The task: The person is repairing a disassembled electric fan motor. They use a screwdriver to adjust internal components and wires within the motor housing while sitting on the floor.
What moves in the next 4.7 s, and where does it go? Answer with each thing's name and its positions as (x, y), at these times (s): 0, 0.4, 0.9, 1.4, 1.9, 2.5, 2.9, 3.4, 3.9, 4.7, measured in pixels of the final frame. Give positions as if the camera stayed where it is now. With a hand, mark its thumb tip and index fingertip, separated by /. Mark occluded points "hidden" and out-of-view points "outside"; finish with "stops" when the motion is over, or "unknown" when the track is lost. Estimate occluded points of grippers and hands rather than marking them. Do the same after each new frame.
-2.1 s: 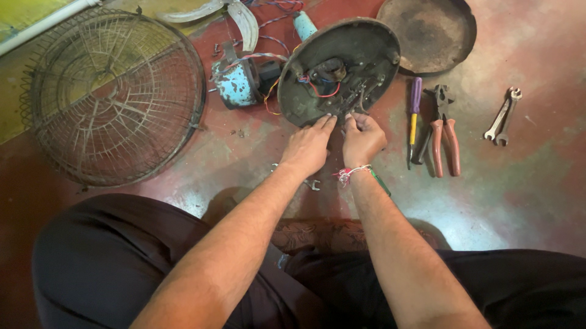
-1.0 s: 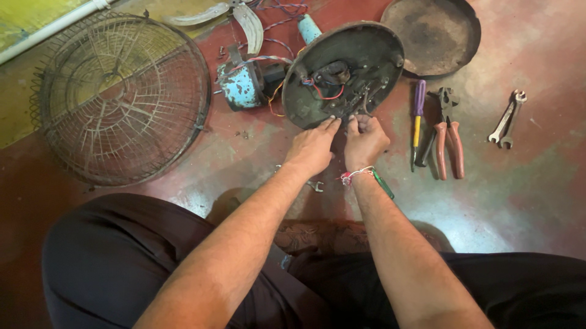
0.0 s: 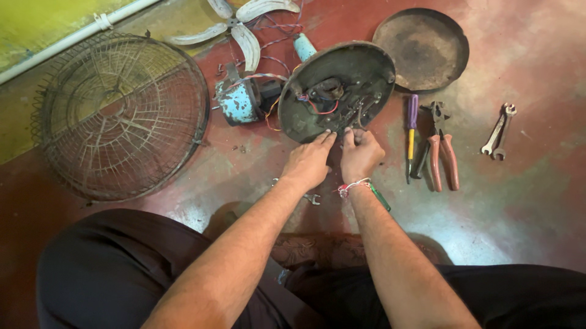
round dark fan base housing: (336, 92) (337, 92) (337, 92) (337, 92) (337, 92) (337, 93) (338, 93) (337, 93) (340, 88) (345, 83)
green and yellow screwdriver: (376, 196) (376, 196) (376, 196) (376, 196) (376, 196) (376, 196) (372, 191) (367, 185) (362, 179) (370, 171)
left hand: (327, 171)/(331, 133) (327, 171)/(331, 133) (327, 172)/(331, 133) (328, 172)/(331, 132) (328, 172)/(332, 132) (328, 172)/(331, 133) (328, 171)/(332, 132) (329, 171)/(332, 132) (327, 170)/(332, 130) (330, 151)/(339, 125)
right hand: (350, 129)/(352, 134) (347, 128)/(351, 135) (348, 130)/(351, 135) (348, 128)/(352, 137) (347, 130)/(351, 136) (350, 129)/(352, 132) (345, 131)/(350, 137) (347, 130)/(350, 137) (354, 165)/(374, 156) (381, 167)/(381, 155)

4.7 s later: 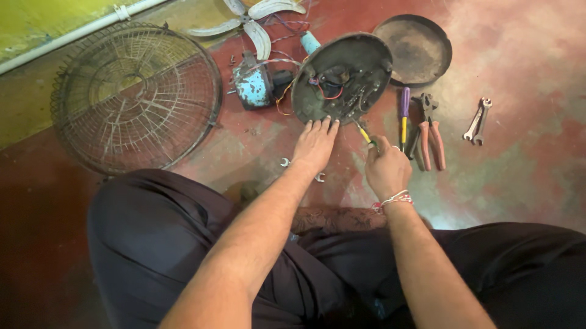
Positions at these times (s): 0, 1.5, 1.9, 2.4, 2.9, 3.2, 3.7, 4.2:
left hand: (327, 140)/(336, 116) (324, 164)/(334, 122) stops
right hand: (373, 148)/(373, 138) (366, 141)/(374, 141) (360, 144)/(374, 144) (363, 143)/(372, 141) (362, 140)/(371, 147) (358, 142)/(372, 141) stops

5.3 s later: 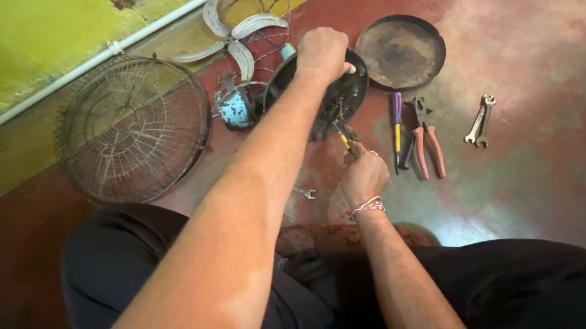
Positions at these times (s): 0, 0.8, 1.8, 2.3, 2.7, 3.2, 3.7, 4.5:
green and yellow screwdriver: (349, 147) (347, 148) (343, 147) (343, 146) (343, 147) (371, 117) stops
left hand: (350, 71)/(333, 52) (350, 56)/(334, 52) (347, 57)/(333, 56) (345, 58)/(333, 53) (346, 57)/(331, 54) (346, 62)/(333, 51) (337, 90)/(332, 42) (338, 86)/(331, 42)
right hand: (349, 156)/(350, 143) (345, 152)/(350, 146) (342, 150)/(346, 147) (340, 152)/(346, 147) (345, 145)/(345, 146) (374, 124)/(377, 119) (369, 119)/(375, 109) (366, 119)/(370, 110)

